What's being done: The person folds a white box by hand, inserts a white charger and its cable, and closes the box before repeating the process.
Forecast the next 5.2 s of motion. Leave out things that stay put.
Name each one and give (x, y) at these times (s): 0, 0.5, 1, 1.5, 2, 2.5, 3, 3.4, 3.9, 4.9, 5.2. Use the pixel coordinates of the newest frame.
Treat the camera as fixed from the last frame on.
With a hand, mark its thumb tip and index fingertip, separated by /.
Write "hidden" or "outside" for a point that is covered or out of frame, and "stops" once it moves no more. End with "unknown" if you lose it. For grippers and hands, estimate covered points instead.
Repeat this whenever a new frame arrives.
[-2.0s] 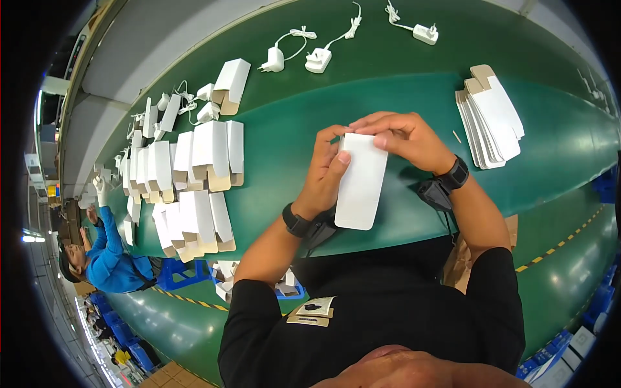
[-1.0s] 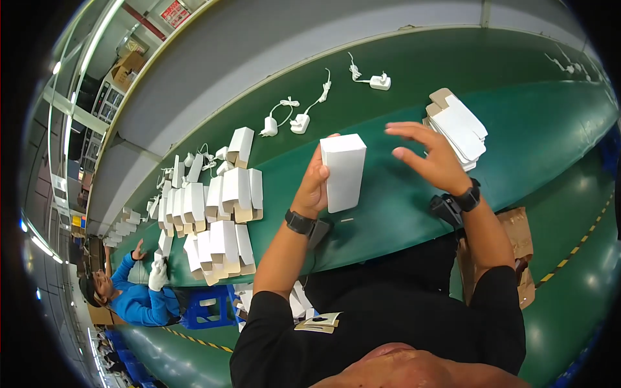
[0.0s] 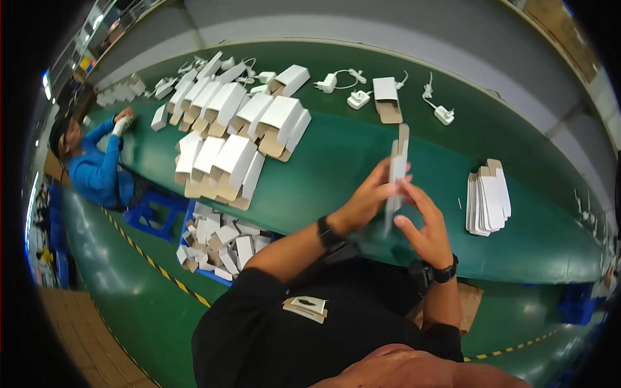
white cardboard box: (397, 177) (388, 218) (400, 215) (398, 227) (397, 236) (405, 207) (398, 168) stops
white charger with cable: (443, 114) (443, 114) (443, 114) (443, 114) (443, 114) (443, 114) (412, 102) (417, 79) (421, 127) (419, 142) (426, 133)
left hand: (400, 186)/(402, 154) (381, 218)/(386, 173) (392, 211)/(398, 164) (393, 211)/(393, 178) (397, 222)/(403, 191) (388, 197)/(390, 174) (388, 187)/(390, 160) (366, 156)/(368, 133) (352, 94)/(358, 84) (399, 135)/(405, 113) (406, 152)/(414, 112)
right hand: (412, 202)/(417, 183) (415, 230)/(416, 211) (417, 208)/(414, 192) (414, 211)/(416, 199) (420, 214)/(412, 205) (418, 188)/(409, 179) (415, 110)/(427, 103) (416, 94)/(422, 84) (423, 141)/(426, 121) (413, 151)/(418, 117) (418, 142)/(432, 108)

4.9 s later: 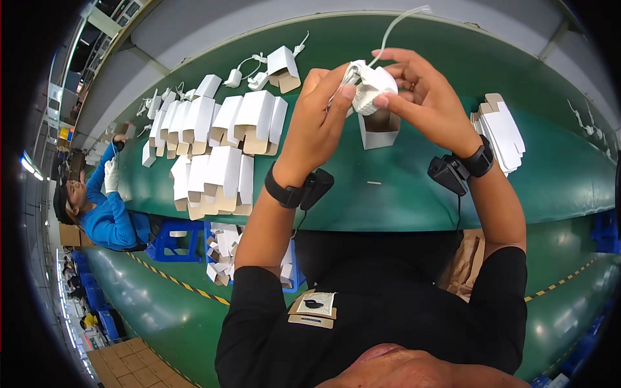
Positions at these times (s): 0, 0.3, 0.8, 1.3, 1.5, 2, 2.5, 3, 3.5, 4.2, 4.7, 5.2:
white cardboard box: (379, 129) (379, 129) (379, 129) (379, 129) (379, 129) (379, 129) (379, 129) (378, 168) (372, 182) (371, 189) (369, 194) (375, 194)
white charger with cable: (371, 87) (375, 75) (381, 59) (399, 77) (414, 102) (417, 89) (413, 98) (405, 129) (425, 159) (405, 172) (400, 186) (409, 188)
left hand: (359, 89)/(358, 63) (374, 104)/(368, 58) (387, 82)/(374, 34) (403, 85)/(396, 41) (389, 112)/(396, 74) (403, 110)/(398, 69) (393, 126)/(385, 83) (372, 160)/(364, 114) (357, 165)/(382, 153) (340, 189)/(351, 175) (329, 197)/(343, 187) (344, 201)/(352, 181)
right hand: (381, 99)/(374, 62) (381, 88)/(386, 47) (382, 68)/(377, 34) (423, 76)/(394, 61) (418, 98)/(402, 82) (417, 91)/(400, 79) (424, 133)/(410, 103) (395, 174)/(378, 162) (380, 140)/(375, 152) (385, 187)/(373, 157) (378, 204)/(369, 165) (383, 205)/(381, 174)

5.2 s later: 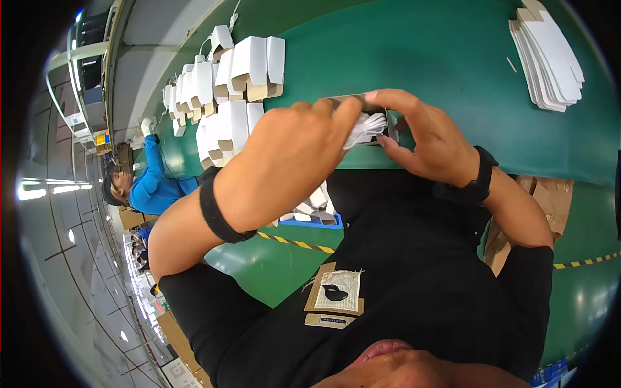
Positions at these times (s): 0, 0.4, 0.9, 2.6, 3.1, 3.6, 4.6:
white cardboard box: (378, 130) (366, 109) (368, 128) (387, 121) (378, 115) (381, 116) (379, 104)
white charger with cable: (367, 128) (359, 128) (351, 128) hidden hidden hidden hidden
left hand: (331, 142)/(335, 119) (340, 141)/(347, 123) (322, 144)/(326, 115) (369, 139)/(365, 117) (364, 132)/(354, 110) (365, 134)/(364, 112) (359, 117)/(365, 95)
right hand: (386, 144)/(370, 105) (388, 137)/(377, 114) (385, 143)/(375, 114) (393, 121)/(382, 104) (381, 132)/(364, 111) (385, 133)/(371, 121) (387, 111)/(373, 101)

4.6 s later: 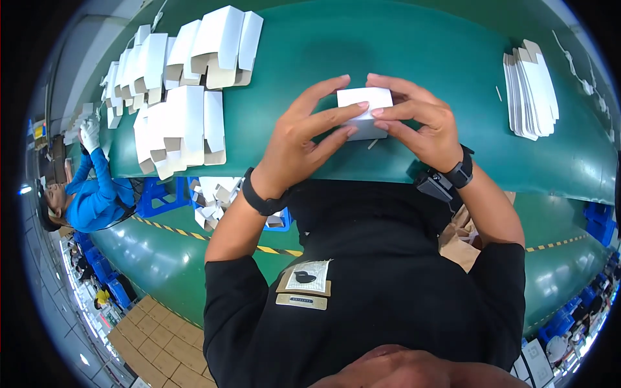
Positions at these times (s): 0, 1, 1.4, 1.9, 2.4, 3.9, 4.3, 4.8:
white cardboard box: (365, 113) outside outside stops
white cardboard box: hidden hidden hidden hidden (564, 92) (409, 176) (417, 180) (422, 165)
left hand: (352, 127)/(370, 105) outside outside (255, 46)/(239, 28) (455, 114)/(456, 96) (368, 118)/(372, 73) (377, 130)/(361, 79) (391, 152)/(387, 103)
right hand: (384, 125)/(374, 113) (432, 59)/(427, 52) (427, 59)/(424, 53) (447, 53)/(446, 42) (532, 97)/(539, 96) (420, 120)/(411, 73) (420, 134)/(412, 111) (432, 133)/(417, 117)

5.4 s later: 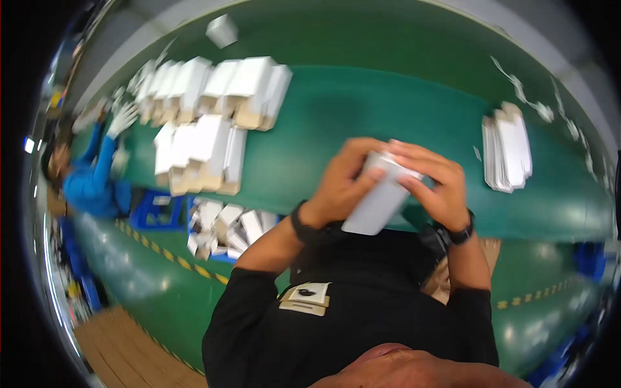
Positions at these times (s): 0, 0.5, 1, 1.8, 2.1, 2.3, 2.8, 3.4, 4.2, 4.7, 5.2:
white cardboard box: (380, 194) (441, 123) (405, 145) (405, 145) (405, 145) (405, 145) (405, 145) (405, 145) (384, 159) (404, 166) (406, 170)
white charger with cable: (544, 113) (544, 113) (531, 110) (533, 77) (485, 156) (475, 144) (437, 177) (394, 166) (330, 146) (390, 157) (399, 164)
left hand: (380, 173)/(383, 147) (380, 129)/(383, 107) (355, 115)/(353, 101) (438, 89)/(444, 89) (378, 42)/(401, 39) (373, 80)/(384, 60) (407, 154)/(423, 131) (370, 162)/(378, 134) (328, 163)/(324, 126) (360, 173)/(381, 141) (360, 170)/(384, 146)
right hand: (404, 176)/(399, 159) (431, 115)/(429, 102) (534, 115)/(533, 107) (519, 74)/(509, 55) (475, 132)/(444, 110) (483, 123)/(445, 97) (420, 186)/(416, 117) (391, 184)/(374, 108) (403, 177)/(374, 123) (394, 190)/(406, 136) (400, 187)/(398, 145)

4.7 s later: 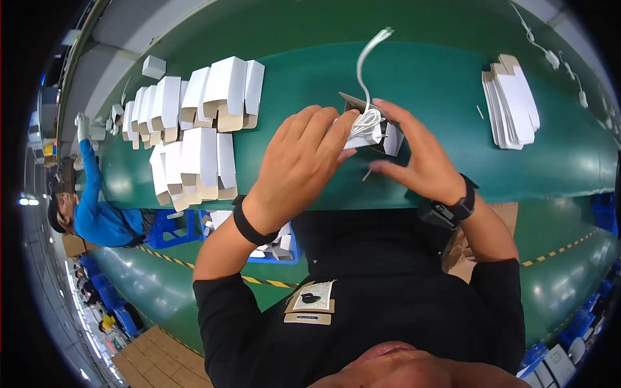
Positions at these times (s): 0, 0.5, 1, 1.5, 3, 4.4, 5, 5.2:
white cardboard box: (382, 134) (387, 138) (394, 133) (394, 135) (407, 133) (411, 119) (389, 121) (390, 121)
white charger with cable: (363, 128) (366, 132) (364, 121) (383, 116) (393, 121) hidden (385, 123) (382, 125)
left hand: (343, 151)/(354, 113) (340, 148)/(358, 117) (347, 139)/(356, 114) (359, 129)/(363, 120) (387, 132)/(388, 112) (392, 129)/(406, 112) (371, 130)/(374, 112) (375, 133)/(362, 107)
right hand: (383, 161)/(383, 101) (390, 156)/(378, 112) (397, 140)/(386, 93) (400, 135)/(386, 83) (407, 122)/(400, 95) (415, 127)/(407, 102) (400, 134)/(395, 110) (392, 130)/(392, 109)

